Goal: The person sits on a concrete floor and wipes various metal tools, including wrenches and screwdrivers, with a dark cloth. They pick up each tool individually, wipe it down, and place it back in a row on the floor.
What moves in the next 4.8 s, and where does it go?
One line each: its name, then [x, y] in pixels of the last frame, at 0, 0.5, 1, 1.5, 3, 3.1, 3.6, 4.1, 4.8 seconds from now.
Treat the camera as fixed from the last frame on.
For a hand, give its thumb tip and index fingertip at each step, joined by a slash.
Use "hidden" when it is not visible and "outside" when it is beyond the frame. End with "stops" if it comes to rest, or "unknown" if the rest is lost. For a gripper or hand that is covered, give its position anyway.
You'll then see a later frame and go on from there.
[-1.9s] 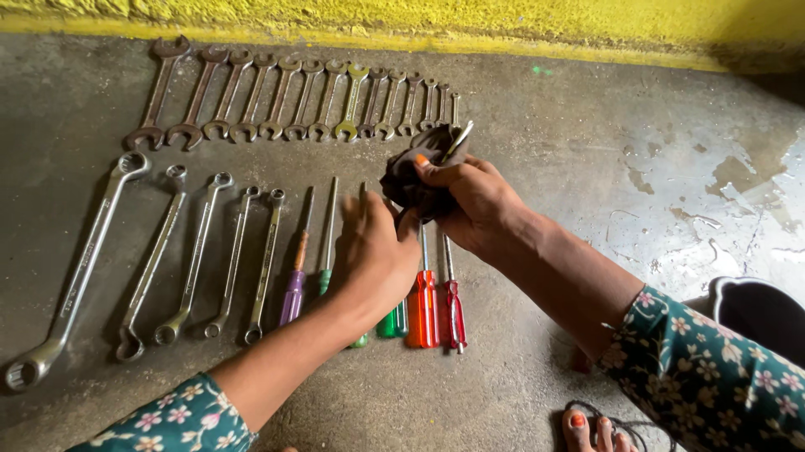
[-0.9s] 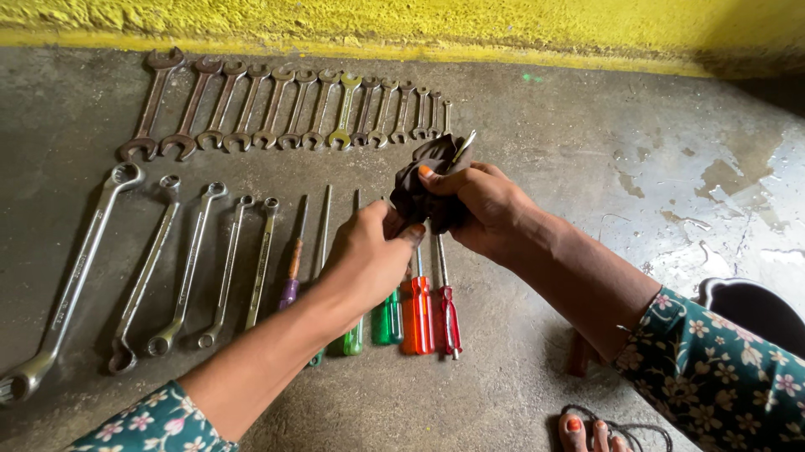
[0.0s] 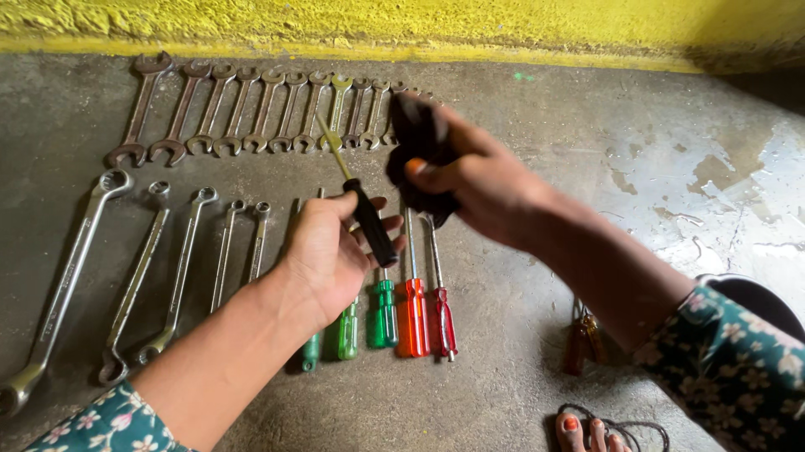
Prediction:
black-handled screwdriver: [353, 187] [330, 150] [346, 156] [344, 162] [324, 180] [321, 181] [329, 174] [346, 197] [353, 201]
dark cloth: [419, 157] [336, 252] [335, 223] [337, 222] [357, 227] [359, 227] [356, 216] [402, 277] [427, 292]
left hand: [353, 194]/[367, 195] [323, 154]/[340, 171] [323, 157]/[351, 162] [316, 160]/[352, 170] [273, 104]/[298, 128] [269, 111]/[286, 131] [264, 98]/[285, 125] [280, 113]/[292, 149] [289, 123]/[297, 159]
right hand: [416, 179]/[406, 99] [365, 289]/[314, 236] [379, 235]/[327, 211] [372, 238]/[323, 211] [358, 253]/[346, 178] [359, 253]/[346, 180] [376, 258]/[363, 183] [358, 277]/[385, 277] [353, 286]/[373, 288]

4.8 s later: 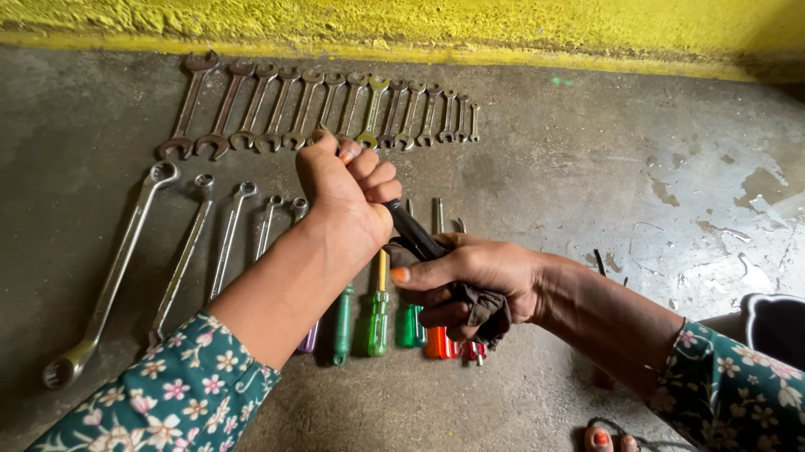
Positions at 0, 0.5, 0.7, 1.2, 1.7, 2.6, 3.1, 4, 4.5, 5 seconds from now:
black-handled screwdriver: [391, 205] [382, 198] [382, 183] [393, 178] [420, 175] [406, 186] [416, 196] [419, 198] [406, 192] [410, 203]
dark cloth: [463, 299] [416, 261] [454, 342] [425, 217] [435, 208] [417, 197] [488, 293] [467, 279] [419, 212] [438, 236]
left hand: [334, 127]/[340, 161] [320, 110]/[335, 146] [320, 95]/[334, 129] [319, 98]/[346, 132] [338, 86]/[374, 131] [324, 109]/[355, 140] [350, 110]/[377, 142] [362, 111]/[368, 130] [324, 105]/[351, 133] [352, 136]/[359, 137]
right hand: [390, 289]/[409, 291] [395, 297]/[408, 270] [412, 357]/[406, 344] [456, 268]/[445, 170] [417, 231]/[439, 217] [430, 234]/[441, 196] [417, 272]/[438, 274] [410, 251]/[428, 241] [414, 236]/[428, 202] [413, 250]/[434, 233]

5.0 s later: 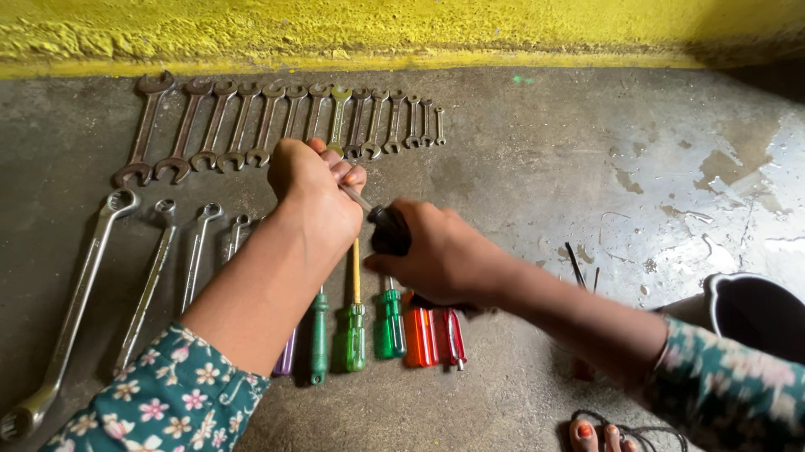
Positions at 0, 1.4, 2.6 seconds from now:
black-handled screwdriver: [371, 211] [378, 200] [363, 192]
dark cloth: [398, 241] [452, 289] [395, 231]
left hand: [306, 149]/[312, 149] [283, 76]/[298, 123] [266, 103]/[282, 123]
right hand: [373, 258]/[394, 239] [369, 273]/[380, 263] [379, 260]/[400, 222]

